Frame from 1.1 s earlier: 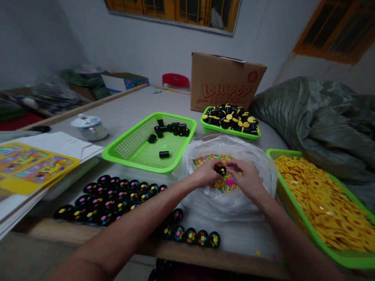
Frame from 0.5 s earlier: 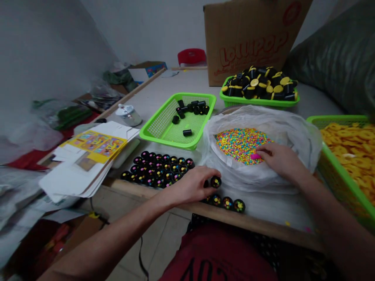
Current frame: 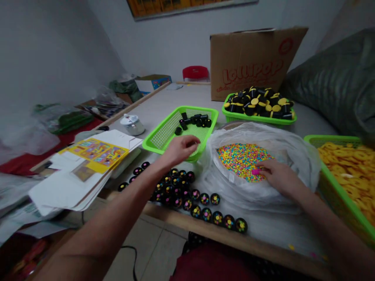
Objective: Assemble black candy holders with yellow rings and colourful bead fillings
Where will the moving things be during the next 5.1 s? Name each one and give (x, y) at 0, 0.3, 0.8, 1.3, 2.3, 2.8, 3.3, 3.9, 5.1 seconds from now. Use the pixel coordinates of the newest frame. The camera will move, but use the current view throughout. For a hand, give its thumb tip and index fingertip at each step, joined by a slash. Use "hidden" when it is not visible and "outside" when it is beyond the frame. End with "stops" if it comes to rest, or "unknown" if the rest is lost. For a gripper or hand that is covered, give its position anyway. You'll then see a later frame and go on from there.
small pink scoop: (256, 172) (255, 170) (236, 161) (259, 162) (259, 164) (259, 166) (258, 169) (237, 166) (260, 162)
black candy holder: (191, 144) (190, 144) (198, 132) (247, 164) (239, 194) (227, 207) (225, 205) stops
black candy holder: (178, 130) (178, 130) (178, 130) (178, 130) (178, 130) (178, 130) (183, 127) (182, 123) (250, 163)
left hand: (197, 150)/(199, 148) (189, 146)/(190, 145) (200, 134)/(200, 127) (250, 171)/(252, 167) (246, 201)/(249, 190) (233, 218)/(235, 206) (186, 128)/(183, 129) (186, 128)/(185, 124) (255, 174)/(256, 164)
right hand: (260, 170)/(256, 168) (256, 170)/(254, 173) (238, 170)/(232, 166) (257, 166)/(252, 161) (258, 167)/(256, 162) (256, 169)/(255, 164) (258, 169)/(255, 169) (236, 171)/(234, 166) (267, 164)/(256, 157)

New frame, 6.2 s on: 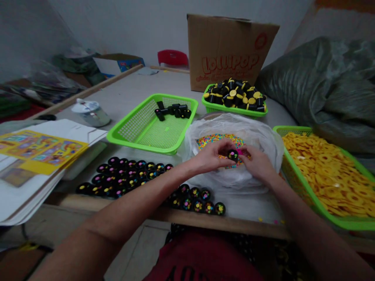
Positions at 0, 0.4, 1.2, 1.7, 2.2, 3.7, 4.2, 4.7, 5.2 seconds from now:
small pink scoop: (241, 151) (239, 153) (235, 157) (215, 158) (226, 152) (239, 146) (234, 153) (233, 158) (214, 155)
black candy holder: (233, 155) (218, 193) (214, 197) stops
black candy holder: (160, 116) (160, 116) (160, 111) (155, 126) (172, 118) (235, 165) (231, 214) (229, 211) (229, 211)
left hand: (234, 166)/(236, 153) (217, 200)/(227, 193) (164, 114)/(162, 109) (159, 126)/(157, 124) (173, 117)/(176, 114) (236, 175)/(243, 162) (232, 226)/(237, 215) (159, 116)/(158, 110) unknown
right hand: (239, 155)/(237, 151) (239, 157)/(237, 153) (235, 159)/(233, 157) (218, 162)/(214, 162) (221, 157)/(222, 154) (238, 151)/(236, 142) (233, 157)/(231, 151) (233, 157)/(232, 159) (216, 159)/(212, 156)

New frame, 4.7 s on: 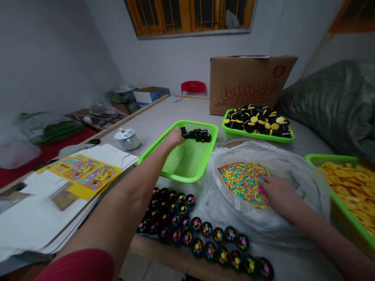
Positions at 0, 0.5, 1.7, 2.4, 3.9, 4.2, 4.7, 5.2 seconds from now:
small pink scoop: (261, 190) (241, 185) (259, 188) (265, 184) (261, 189) (258, 191) (255, 192) (243, 187)
black candy holder: (184, 135) hidden (253, 189) (253, 189) (197, 213) stops
right hand: (262, 189)/(260, 191) (243, 191)/(238, 186) (270, 191)/(259, 185) (268, 190)/(265, 183) (262, 193)/(258, 186) (258, 195)/(254, 188) (257, 194)/(253, 191) (244, 192)/(238, 192)

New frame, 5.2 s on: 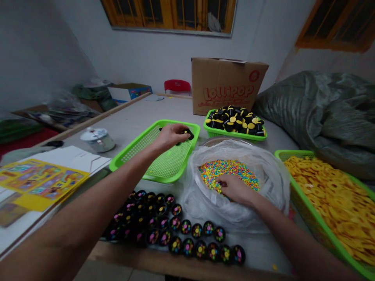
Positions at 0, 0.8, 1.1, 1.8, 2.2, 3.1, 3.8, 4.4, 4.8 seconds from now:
small pink scoop: (222, 184) (238, 182) (234, 184) (235, 187) (244, 177) (239, 182) (231, 187) (223, 181) (240, 183)
black candy holder: (187, 134) (228, 184) (228, 185) (228, 186) (232, 185) (252, 257) stops
black candy holder: hidden hidden hidden (179, 143) (179, 143) (179, 143) (177, 141) (200, 162) (229, 185)
left hand: (190, 135)/(190, 130) (230, 192)/(232, 187) (231, 192)/(231, 187) (229, 193)/(233, 188) (231, 191)/(237, 183) (233, 210)/(232, 207) (179, 145)/(178, 144) (201, 160)/(204, 155) (231, 192)/(234, 185)
right hand: (223, 189)/(217, 190) (239, 185)/(235, 182) (240, 186)/(231, 182) (241, 187)/(234, 182) (245, 181)/(241, 177) (240, 186)/(237, 181) (234, 187)/(231, 190) (222, 186)/(222, 181) (238, 187)/(236, 183)

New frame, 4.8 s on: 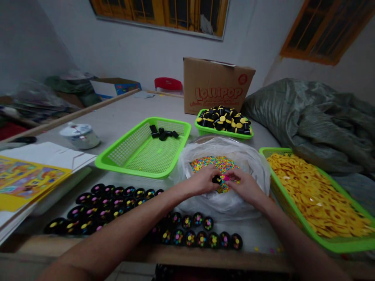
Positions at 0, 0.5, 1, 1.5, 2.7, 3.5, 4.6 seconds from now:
small pink scoop: (227, 178) (221, 177) (229, 174) (228, 176) (220, 181) (227, 177) (232, 176)
black candy holder: (217, 180) (216, 178) (227, 193) hidden (220, 225) stops
black candy holder: (175, 134) (175, 134) (175, 134) (175, 134) (172, 138) (218, 179) (204, 170)
left hand: (219, 186)/(222, 180) (219, 186)/(220, 182) (228, 199)/(231, 189) (224, 230)/(228, 225) (174, 141)/(173, 139) (220, 186)/(223, 179) (209, 177)/(208, 168)
right hand: (226, 181)/(224, 177) (229, 180)/(220, 176) (228, 177)/(229, 174) (227, 177)/(227, 175) (223, 181)/(219, 183) (226, 180)/(224, 176) (230, 179)/(231, 175)

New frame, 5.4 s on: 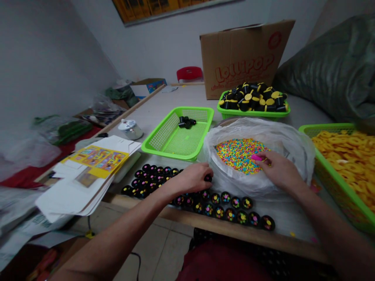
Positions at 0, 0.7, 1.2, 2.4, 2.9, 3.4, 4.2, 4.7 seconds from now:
black candy holder: (208, 178) (208, 179) (205, 190) stops
left hand: (210, 184)/(211, 181) (215, 187)/(212, 182) (208, 178)/(207, 182) (228, 176)/(232, 170) (219, 181)/(220, 183) (229, 192)/(230, 194) (254, 216)/(259, 208) (155, 224)/(161, 224)

